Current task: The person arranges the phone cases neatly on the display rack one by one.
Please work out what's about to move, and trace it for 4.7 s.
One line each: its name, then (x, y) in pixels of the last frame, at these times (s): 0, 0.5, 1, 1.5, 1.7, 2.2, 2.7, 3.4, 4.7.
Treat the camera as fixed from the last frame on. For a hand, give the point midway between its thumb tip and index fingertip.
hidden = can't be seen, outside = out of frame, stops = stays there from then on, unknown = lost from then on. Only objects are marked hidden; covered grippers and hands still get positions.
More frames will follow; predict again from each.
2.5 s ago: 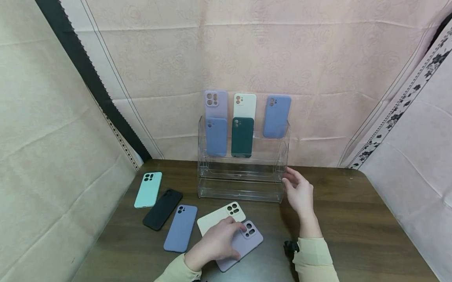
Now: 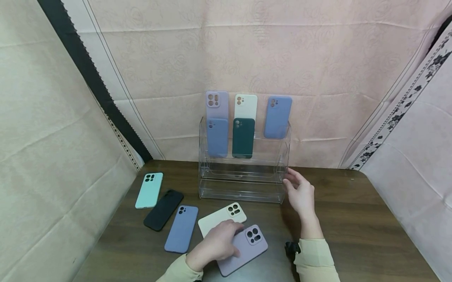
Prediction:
lilac phone case: (242, 250) (240, 252) (245, 244) (251, 205) (256, 174) (264, 141) (269, 137) (268, 131) (275, 139)
left hand: (240, 241) (238, 239) (237, 236) (241, 202) (245, 175) (254, 142) (259, 137) (257, 130) (263, 141)

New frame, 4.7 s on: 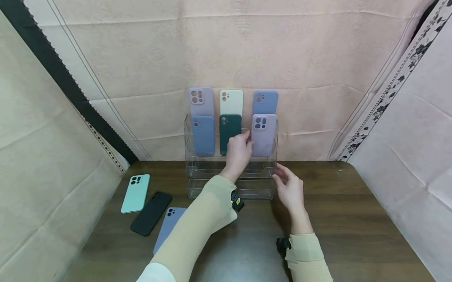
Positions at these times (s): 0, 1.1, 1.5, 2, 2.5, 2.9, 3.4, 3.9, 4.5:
cream phone case: (226, 221) (226, 221) (226, 221) (226, 221) (226, 221) (196, 231) (198, 229) stops
left hand: (251, 138) (250, 140) (247, 158) (228, 195) (216, 212) (213, 216) (214, 218) (214, 219) (213, 216)

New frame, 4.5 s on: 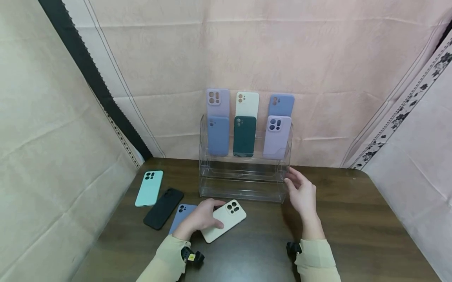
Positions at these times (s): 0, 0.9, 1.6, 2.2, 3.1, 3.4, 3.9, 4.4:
cream phone case: (223, 221) (220, 221) (223, 203) (211, 164) (216, 145) (218, 153) (219, 157) (216, 157)
left hand: (224, 215) (219, 209) (216, 194) (201, 160) (205, 142) (207, 147) (209, 152) (204, 149)

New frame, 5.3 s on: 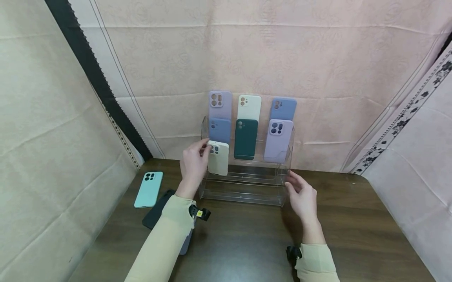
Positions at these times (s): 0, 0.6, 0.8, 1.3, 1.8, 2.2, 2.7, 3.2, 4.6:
blue phone case: (186, 244) (186, 244) (186, 244) (186, 244) (186, 244) (186, 244) (186, 244) (180, 227) (183, 227)
left hand: (208, 142) (209, 141) (209, 141) (206, 142) (195, 159) (192, 190) (186, 209) (185, 212) (188, 209)

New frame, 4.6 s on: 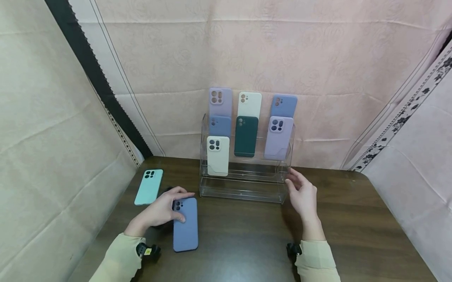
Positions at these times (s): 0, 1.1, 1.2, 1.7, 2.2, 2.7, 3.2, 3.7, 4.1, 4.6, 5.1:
blue phone case: (186, 224) (194, 212) (197, 211) (209, 201) (219, 196) (230, 182) (236, 163) (239, 155) (244, 158) stops
left hand: (188, 207) (190, 195) (192, 194) (204, 188) (216, 183) (227, 168) (230, 149) (235, 140) (241, 143) (244, 144) (245, 147)

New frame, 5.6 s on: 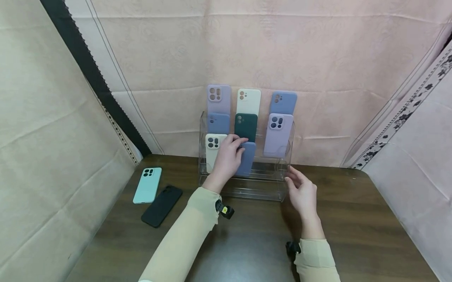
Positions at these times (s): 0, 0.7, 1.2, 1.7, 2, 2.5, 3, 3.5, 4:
left hand: (245, 144) (242, 143) (242, 143) (241, 147) (233, 157) (211, 182) (175, 193) (165, 194) (166, 193)

